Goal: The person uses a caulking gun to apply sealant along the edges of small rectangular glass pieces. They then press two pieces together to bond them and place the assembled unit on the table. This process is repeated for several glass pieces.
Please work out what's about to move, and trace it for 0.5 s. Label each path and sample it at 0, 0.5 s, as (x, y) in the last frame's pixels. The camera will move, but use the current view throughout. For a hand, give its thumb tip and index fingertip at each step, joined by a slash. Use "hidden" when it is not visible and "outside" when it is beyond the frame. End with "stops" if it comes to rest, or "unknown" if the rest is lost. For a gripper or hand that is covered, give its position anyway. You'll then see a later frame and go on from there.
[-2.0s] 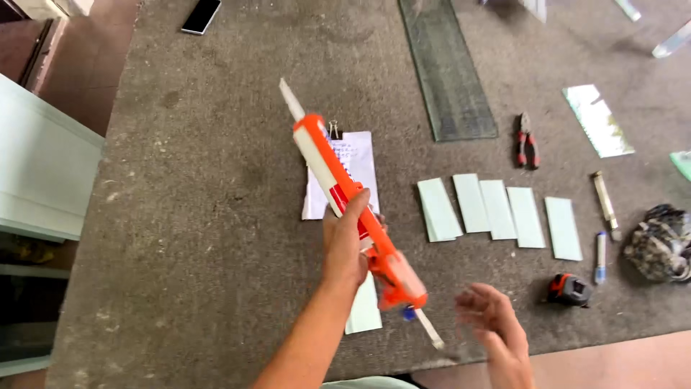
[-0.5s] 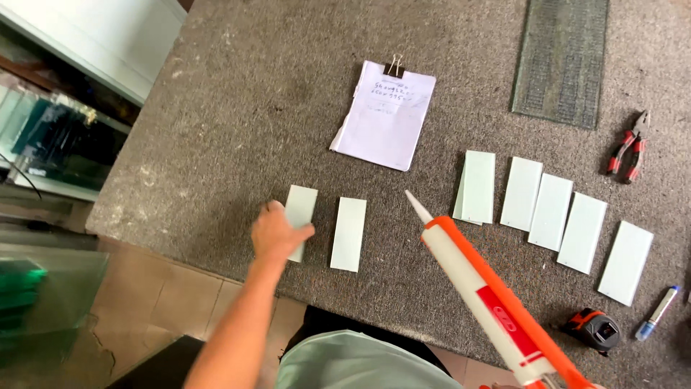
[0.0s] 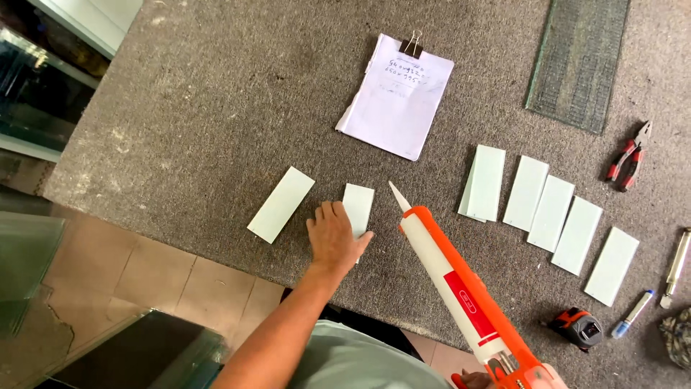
small pale green glass piece: (355, 216) (336, 209)
left hand: (372, 234)/(340, 211) (376, 226)/(361, 219)

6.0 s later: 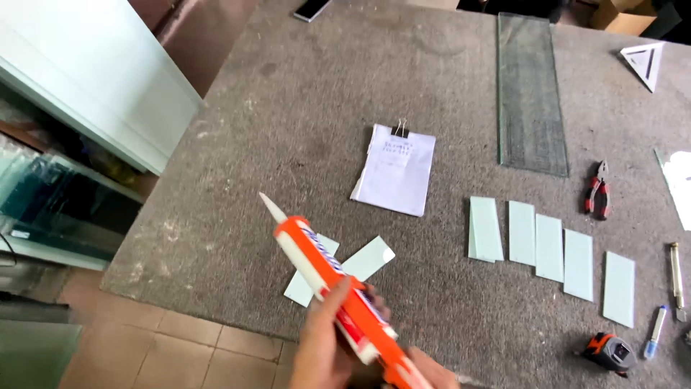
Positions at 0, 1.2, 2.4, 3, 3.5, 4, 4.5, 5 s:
orange caulking gun: (340, 297) (215, 235) stops
small pale green glass piece: (306, 276) (313, 261) (368, 282) stops
small pale green glass piece: (365, 261) (350, 251) (356, 259) stops
left hand: (346, 282)/(358, 290) (310, 289)/(293, 264) (341, 305)/(337, 294) stops
right hand: (367, 386)/(362, 350) (326, 279)/(326, 273) (387, 280)/(387, 277) (383, 275)/(394, 263) (387, 272)/(398, 262) stops

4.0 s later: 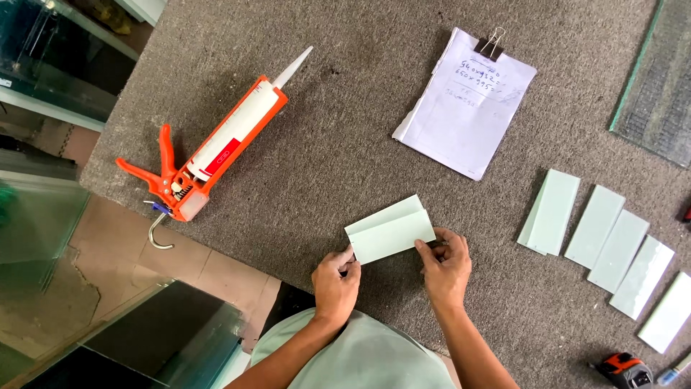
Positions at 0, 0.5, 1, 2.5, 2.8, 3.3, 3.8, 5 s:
left hand: (357, 262)/(353, 245) (357, 263)/(355, 247) (358, 262)/(354, 246) (359, 244)/(350, 247) stops
right hand: (418, 243)/(434, 231) (419, 242)/(435, 231) (419, 241)/(433, 232) (435, 221)/(442, 220) (427, 216)/(435, 217) stops

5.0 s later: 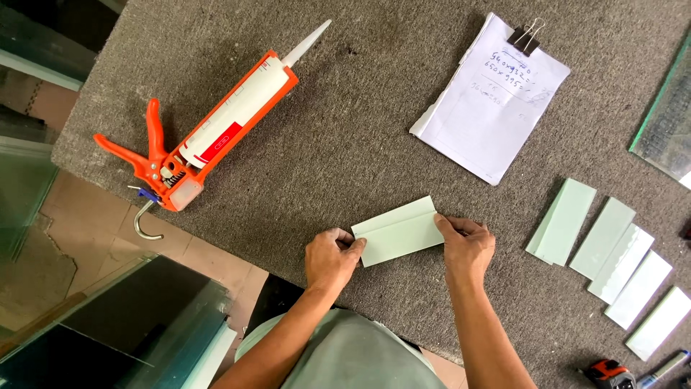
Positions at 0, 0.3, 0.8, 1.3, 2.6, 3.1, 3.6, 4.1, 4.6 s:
small pale green glass piece: (401, 238) (402, 236) (407, 239) (405, 240) (420, 218) outside outside outside outside
small pale green glass piece: (394, 216) (394, 216) (406, 209) (406, 211) (405, 195) outside outside outside outside
left hand: (362, 243)/(356, 243) (357, 219)/(354, 214) (390, 205)/(392, 215) (382, 205)/(391, 219) (405, 188)/(405, 185) outside outside outside outside
right hand: (439, 218)/(444, 221) (477, 243)/(477, 238) (447, 301)/(447, 293) (426, 282)/(427, 272) (421, 288)/(424, 279) unknown

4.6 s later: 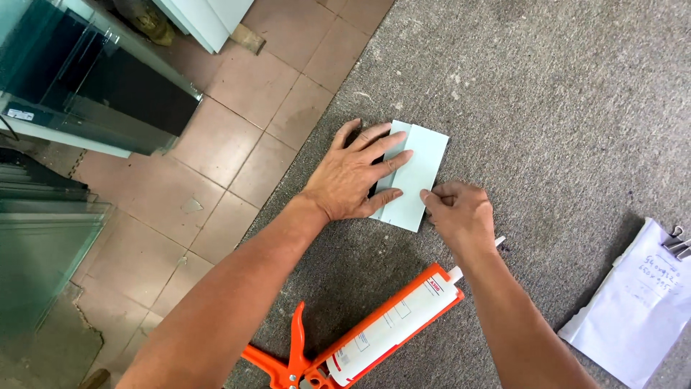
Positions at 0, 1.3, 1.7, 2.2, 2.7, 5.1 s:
left hand: (404, 193)/(413, 156) (400, 192)/(412, 154) (399, 193)/(410, 154) (401, 192)/(411, 154) (399, 193)/(410, 156) (397, 166)/(409, 128)
right hand: (424, 197)/(428, 199) (423, 199)/(426, 203) (423, 199)/(425, 202) (421, 198)/(425, 201) (422, 197)/(425, 203) (541, 241)/(560, 238)

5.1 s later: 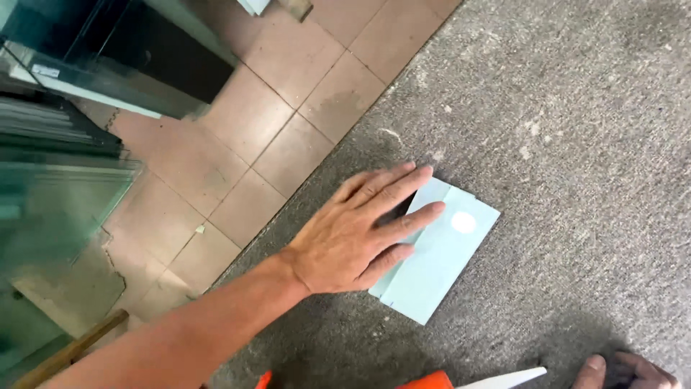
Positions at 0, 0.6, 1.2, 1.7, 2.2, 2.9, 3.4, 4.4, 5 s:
left hand: (413, 244)/(440, 200) (422, 257)/(443, 189) unknown
right hand: (591, 354)/(620, 358) (594, 349)/(617, 349) outside outside outside outside outside outside outside

